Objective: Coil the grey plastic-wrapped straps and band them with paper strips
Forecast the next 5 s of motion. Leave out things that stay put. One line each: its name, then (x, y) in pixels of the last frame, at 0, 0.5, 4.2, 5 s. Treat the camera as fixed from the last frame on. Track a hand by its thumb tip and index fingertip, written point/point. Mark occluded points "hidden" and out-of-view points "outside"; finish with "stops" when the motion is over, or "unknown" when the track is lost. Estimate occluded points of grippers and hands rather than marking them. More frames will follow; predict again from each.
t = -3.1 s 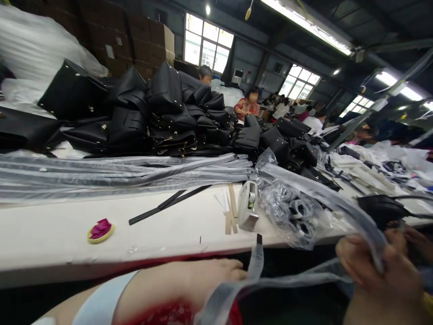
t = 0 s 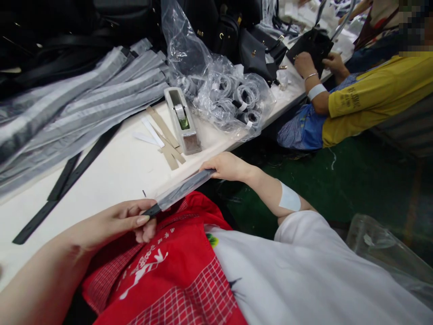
grey plastic-wrapped strap: (183, 189) (182, 189) (124, 182) (145, 208)
left hand: (154, 214)/(160, 218) (164, 204)/(168, 218) (97, 157)/(125, 160) (126, 185)/(150, 213)
right hand: (208, 176)/(201, 174) (199, 180)/(195, 177) (163, 210)/(163, 219) (156, 195)/(155, 197)

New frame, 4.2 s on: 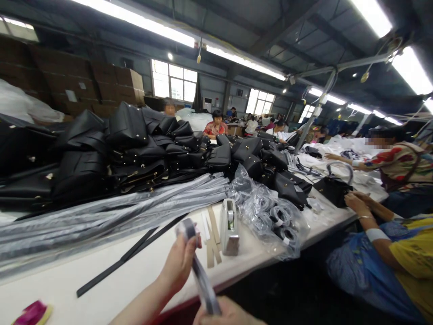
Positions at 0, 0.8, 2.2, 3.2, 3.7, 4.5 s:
grey plastic-wrapped strap: (196, 262) (192, 298) outside outside outside outside
left hand: (195, 238)/(199, 244) (191, 265)/(195, 308) (195, 305)/(199, 321) (196, 306)/(200, 320) (197, 307)/(201, 322) (196, 300)/(199, 315)
right hand: (213, 304)/(203, 323) (205, 287)/(197, 291) (216, 247)/(216, 249) (210, 258)/(213, 258) (213, 251)/(214, 255) outside

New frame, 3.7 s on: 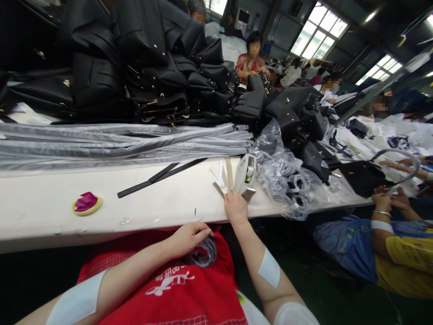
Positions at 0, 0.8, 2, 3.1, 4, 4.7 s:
grey plastic-wrapped strap: (202, 251) (201, 248) (208, 255) (205, 252) (214, 228) (214, 224)
white paper strip: hidden (211, 248) (215, 234) (208, 239) (211, 224) (211, 222)
left hand: (211, 231)/(212, 239) (210, 226)/(210, 234) (216, 240)/(216, 245) (213, 246)/(211, 243) (215, 223)/(216, 216) (217, 223)/(215, 215)
right hand: (226, 195)/(226, 198) (222, 248)/(227, 254) (209, 229)/(209, 236) (214, 240)/(207, 239) (237, 216)/(235, 198) (252, 197)/(249, 203)

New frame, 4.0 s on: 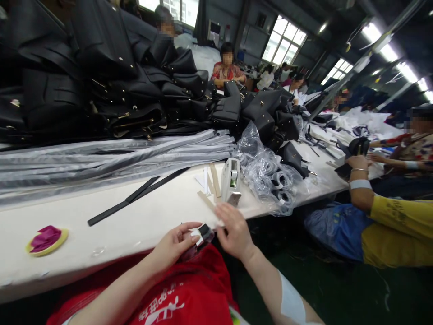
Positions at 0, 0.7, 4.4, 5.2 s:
left hand: (200, 236)/(203, 227) (203, 235)/(202, 226) (147, 210)/(159, 196) outside
right hand: (224, 223)/(220, 206) (238, 201)/(237, 207) unknown

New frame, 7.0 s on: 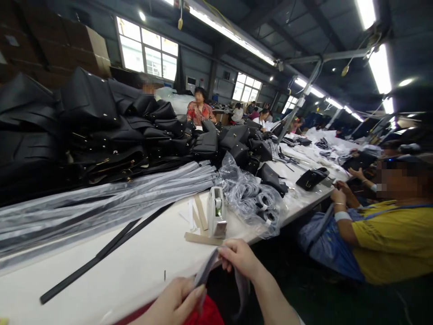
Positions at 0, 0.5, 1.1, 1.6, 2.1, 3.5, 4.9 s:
grey plastic-wrapped strap: (211, 264) (188, 269) (166, 259) (191, 270) (160, 236) (173, 297) (172, 324)
left hand: (202, 284)/(195, 316) (187, 274)/(190, 261) (174, 249)/(177, 247) (179, 244)/(187, 279) (131, 212)/(154, 210) (179, 270)/(187, 295) (178, 283)/(187, 284)
right hand: (220, 258)/(219, 261) (211, 299)/(203, 317) outside (209, 312)/(201, 288) (194, 304)/(188, 317) unknown

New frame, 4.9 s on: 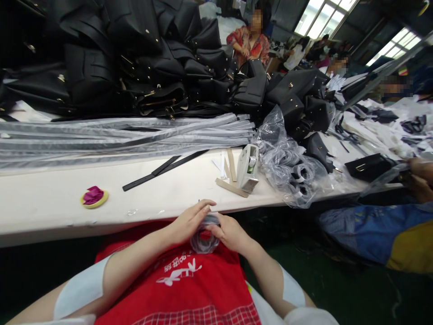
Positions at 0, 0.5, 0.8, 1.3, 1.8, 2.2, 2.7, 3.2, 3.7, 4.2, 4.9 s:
grey plastic-wrapped strap: (205, 234) (200, 240) (200, 238) (200, 238) (196, 236) (195, 240) (198, 243) (201, 242) (201, 240) (203, 241) (205, 230)
white paper strip: hidden hidden hidden hidden (223, 197) (203, 229) (207, 231) (210, 224) (210, 222) (210, 229) (210, 222)
stack of tan paper strips: (231, 188) (227, 186) (224, 191) (223, 192) (227, 192) stops
left hand: (212, 211)/(217, 214) (208, 218)/(211, 224) (208, 217)/(211, 222) (210, 215)/(211, 224) (204, 216)/(207, 221) (202, 218)/(207, 224) (206, 223)/(208, 230) (210, 227)/(208, 232) (209, 225)/(206, 229) (210, 234)/(205, 227) (213, 211)/(210, 213)
right hand: (207, 227)/(206, 225) (233, 194)/(232, 188) (231, 196)/(230, 194) (231, 195)/(230, 195) (234, 207)/(233, 207) (203, 236)/(208, 237) (211, 223)/(213, 226) (203, 219)/(204, 227) (211, 223)/(207, 229) (209, 229)/(207, 230) (217, 234)/(211, 209)

